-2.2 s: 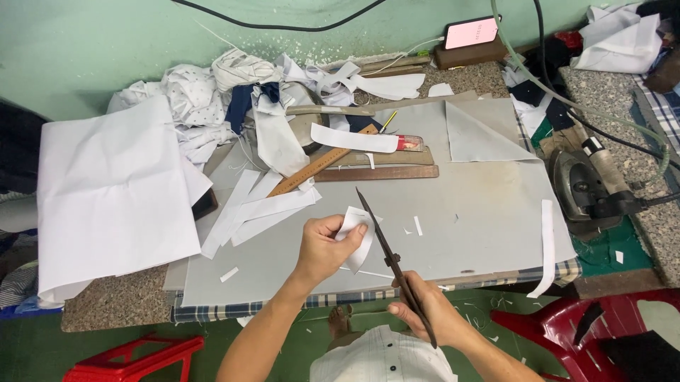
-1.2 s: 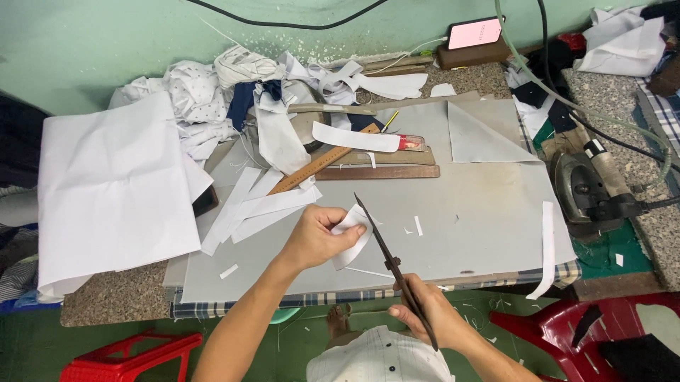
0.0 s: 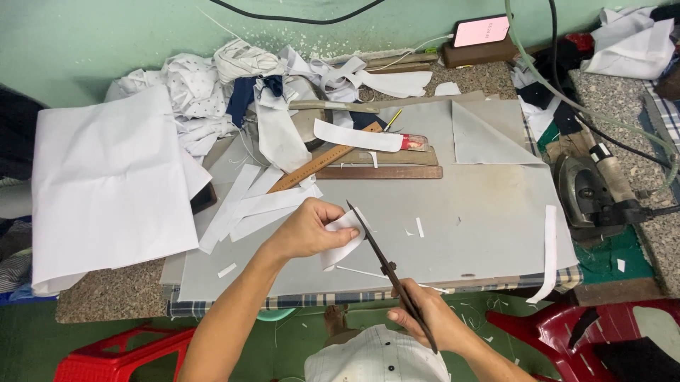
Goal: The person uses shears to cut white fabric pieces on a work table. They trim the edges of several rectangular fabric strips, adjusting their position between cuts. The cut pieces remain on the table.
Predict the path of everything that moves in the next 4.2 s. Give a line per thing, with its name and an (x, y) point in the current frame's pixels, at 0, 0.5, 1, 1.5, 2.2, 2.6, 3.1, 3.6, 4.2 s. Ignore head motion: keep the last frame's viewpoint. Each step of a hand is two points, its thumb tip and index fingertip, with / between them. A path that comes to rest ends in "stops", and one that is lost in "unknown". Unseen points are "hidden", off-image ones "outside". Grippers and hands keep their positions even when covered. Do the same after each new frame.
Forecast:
large dark tailor's shears: (391, 272) (387, 265) (418, 226) (260, 264) (307, 183) (341, 225) (381, 262) (413, 243) (431, 217)
white fabric strip with rounded corners: (344, 236) (338, 229) (319, 223) (234, 331) (236, 245) (280, 244) (310, 270) (346, 279) (363, 261)
left hand: (356, 233)/(339, 242) (350, 226)/(337, 235) (295, 211)/(309, 209) (186, 350)/(204, 328) (245, 239)/(256, 227) (296, 251)/(302, 240) (333, 279)/(334, 283) (364, 276)/(370, 272) (384, 256)/(380, 246)
right hand: (389, 313)/(395, 301) (387, 304)/(393, 296) (408, 265)/(414, 252) (287, 312)/(281, 285) (288, 233)/(305, 218) (302, 258)/(321, 248) (335, 292)/(354, 285) (379, 294)/(394, 277) (404, 274)/(414, 252)

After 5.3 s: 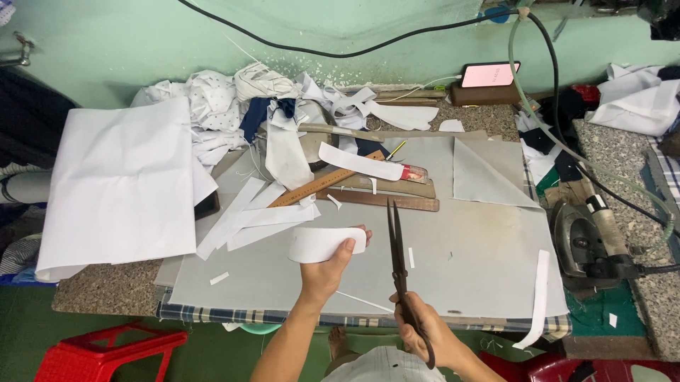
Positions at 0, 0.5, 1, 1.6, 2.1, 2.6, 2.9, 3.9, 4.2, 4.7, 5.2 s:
large dark tailor's shears: (401, 278) (414, 282) (454, 299) (387, 341) (392, 341) (364, 334) (363, 328) stops
white fabric strip with rounded corners: (326, 243) (287, 249) (284, 255) (286, 259) stops
left hand: (353, 241)/(358, 232) (310, 271)/(303, 280) (373, 262)/(351, 239) (311, 290)/(305, 271) stops
right hand: (401, 322)/(387, 306) (400, 317)/(400, 305) (444, 328)/(439, 319) (398, 373)/(402, 370) (405, 370)/(405, 364) (360, 357)/(373, 367) (355, 353)/(373, 352) (361, 354)/(377, 359) (361, 353)/(376, 359) (364, 353)/(375, 358) (363, 347)/(375, 352)

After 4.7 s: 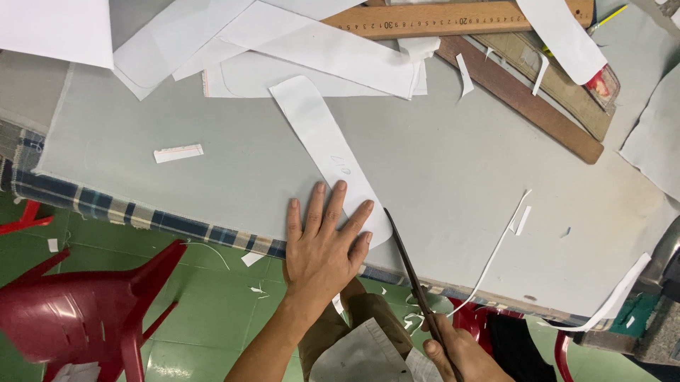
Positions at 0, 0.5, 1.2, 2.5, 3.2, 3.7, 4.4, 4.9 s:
large dark tailor's shears: (419, 292) (424, 292) (424, 290) (553, 339) (495, 324) (569, 240) (479, 334) (509, 329)
white fabric strip with rounded corners: (329, 158) (329, 158) (329, 158) (476, 186) (467, 180) (449, 202) (419, 209) (420, 211)
left hand: (369, 231)/(371, 200) (370, 230)/(371, 201) (370, 230)/(371, 200) (520, 254)/(529, 219) (490, 208)/(503, 171) (482, 257)/(485, 213) (481, 255)/(491, 225) (469, 274)/(473, 226)
right hand: (422, 339)/(417, 330) (431, 339)/(422, 326) (430, 336)/(422, 321) (520, 353)/(501, 344) (465, 350)/(445, 339) (526, 271)/(537, 262) outside/(444, 365) (478, 360)/(459, 344)

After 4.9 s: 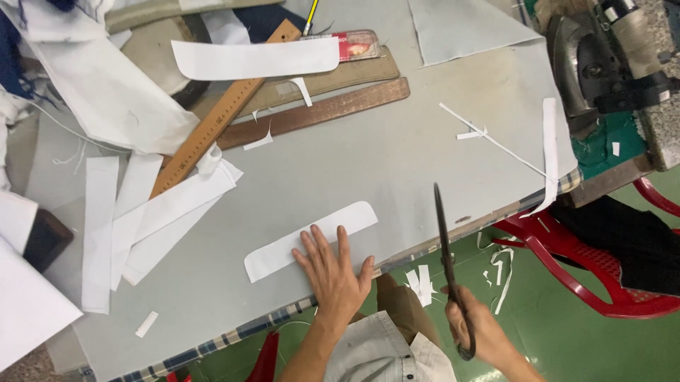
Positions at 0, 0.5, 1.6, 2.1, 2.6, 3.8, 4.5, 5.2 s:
large dark tailor's shears: (448, 265) (544, 196) (474, 133) stops
white fabric strip with rounded corners: (310, 240) (354, 182) (331, 221) (330, 220) (330, 220) (330, 219) (360, 236) (310, 242)
long thin white fabric offcut: (496, 143) (529, 138) (566, 140) stops
left hand: (373, 256)/(344, 226) (377, 213)/(369, 184) (320, 230)/(301, 221) (355, 263)/(356, 230) (359, 258)/(362, 228) (335, 239)/(338, 212) (378, 243)/(390, 234) (339, 252)/(344, 238)
right hand: (447, 304)/(440, 296) (527, 210)/(516, 231) (346, 263)/(346, 228) (382, 240)/(384, 230) (383, 233)/(380, 226) (349, 227)/(358, 206) (417, 255)/(423, 250) (472, 179)/(482, 150)

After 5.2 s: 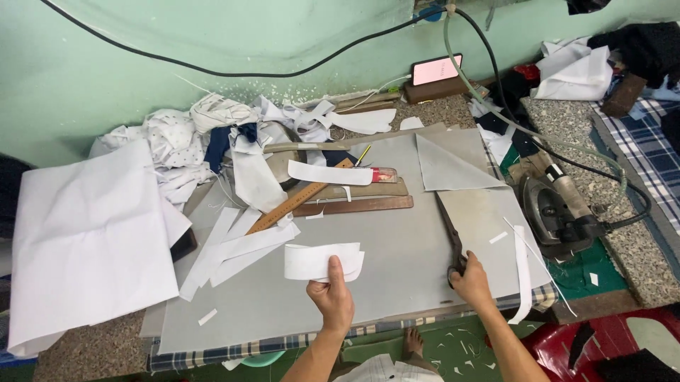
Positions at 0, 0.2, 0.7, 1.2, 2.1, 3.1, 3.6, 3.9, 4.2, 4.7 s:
large dark tailor's shears: (454, 238) (447, 234) (411, 202) (369, 243) (365, 242) (360, 232) (333, 283) (335, 285) stops
white fabric strip with rounded corners: (323, 262) (326, 259) (348, 245) (322, 258) (276, 250) (272, 254) (261, 239) (262, 240) (270, 240) (273, 240)
left hand: (335, 261)/(341, 259) (339, 261)/(345, 260) (345, 259)/(328, 239) (319, 266)/(354, 243) (292, 240)/(282, 225) (302, 247)/(296, 231) (286, 226)/(281, 210) (289, 228)/(279, 210) (294, 228)/(286, 214) (297, 230)/(287, 217)
right hand: (452, 270)/(465, 253) (439, 259)/(441, 266) (385, 249)/(402, 226) (359, 282)/(365, 251) (352, 320)/(344, 262) (339, 281)/(345, 256) (337, 325)/(329, 309) (340, 329)/(333, 313) (340, 329)/(338, 314) (343, 330)/(341, 315)

